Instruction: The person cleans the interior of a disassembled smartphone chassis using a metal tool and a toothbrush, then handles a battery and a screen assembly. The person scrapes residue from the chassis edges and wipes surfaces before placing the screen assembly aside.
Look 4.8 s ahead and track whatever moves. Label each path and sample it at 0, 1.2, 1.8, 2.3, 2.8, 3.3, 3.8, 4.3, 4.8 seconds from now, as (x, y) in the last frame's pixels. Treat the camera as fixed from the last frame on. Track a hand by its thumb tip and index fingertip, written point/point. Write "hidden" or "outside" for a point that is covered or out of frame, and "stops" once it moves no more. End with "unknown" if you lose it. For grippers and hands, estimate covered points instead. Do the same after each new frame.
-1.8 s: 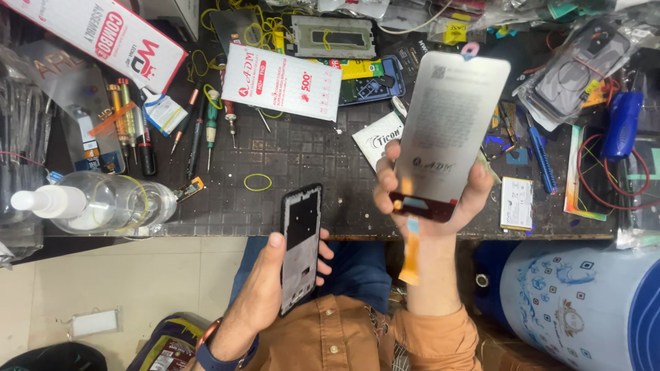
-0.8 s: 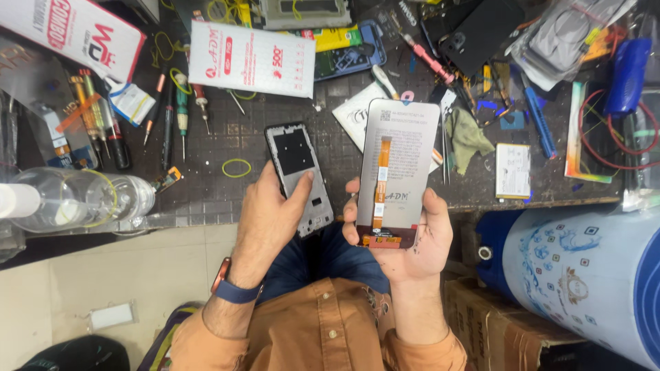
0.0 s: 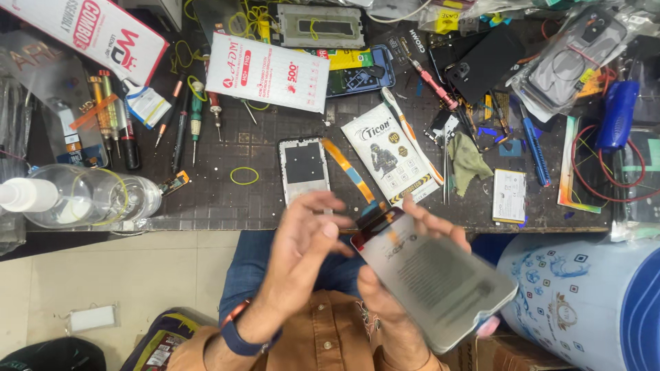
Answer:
screen assembly with orange flex cable: (433, 280) (337, 287) (350, 260) (352, 267) (346, 265) (334, 295) (331, 301) stops
left hand: (334, 228)/(330, 196) (330, 231)/(354, 222) (361, 259)/(371, 243) (366, 265)/(374, 246) (359, 257)/(371, 241) (333, 239)/(362, 230) (312, 224)/(354, 229) (315, 229)/(349, 230) (321, 234)/(357, 239)
right hand: (361, 267)/(452, 223) (390, 288)/(392, 280) (374, 241)/(381, 228) (379, 247)/(392, 244) (372, 253)/(381, 247) (465, 185)/(469, 182) (491, 247)/(479, 242) (490, 257)/(491, 245) (354, 259)/(360, 245)

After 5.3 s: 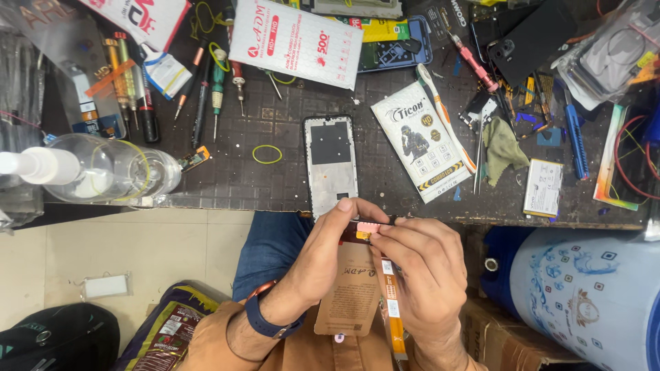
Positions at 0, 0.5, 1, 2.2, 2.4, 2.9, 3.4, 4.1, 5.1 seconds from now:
screen assembly with orange flex cable: (351, 280) (359, 279) (362, 282) (361, 280) (363, 268) (348, 216) (383, 247) (432, 281) (463, 281)
left hand: (343, 200)/(382, 221) (352, 202)/(371, 229) (365, 225)/(374, 234) (368, 224)/(365, 224) (359, 208)/(361, 212) (315, 177)/(328, 172) (341, 204)/(350, 184) (376, 239)/(389, 225) (349, 193)/(315, 163)
right hand: (367, 244)/(379, 235) (373, 247)/(381, 238) (373, 256)/(380, 244) (390, 276)/(373, 262) (389, 291)/(373, 278) (397, 281)/(429, 236) (432, 256)/(442, 237) (408, 322)/(440, 239) (428, 304)/(473, 223)

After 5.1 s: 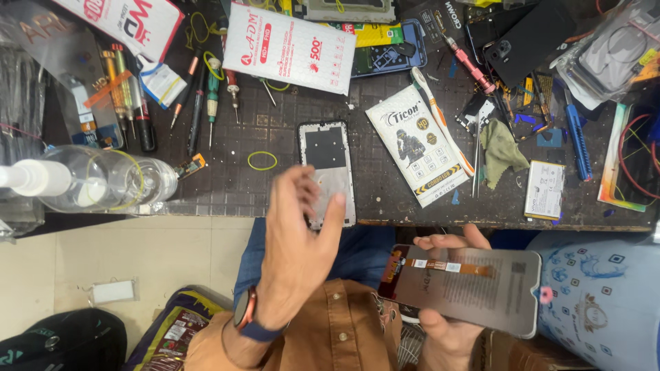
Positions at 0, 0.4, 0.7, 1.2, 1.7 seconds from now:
black and silver phone chassis: (328, 174) (331, 172) (336, 178) (338, 194) (340, 198)
screen assembly with orange flex cable: (461, 288) (429, 256) (425, 253) (446, 265) (431, 265)
left hand: (344, 199)/(310, 169) (352, 167)/(289, 126) (345, 152)/(307, 137) (328, 154)/(346, 151) (332, 169)/(354, 148)
right hand: (424, 312)/(471, 228) (403, 276)/(437, 215) (398, 276)/(438, 214) (414, 303)/(451, 226) (395, 300)/(442, 226)

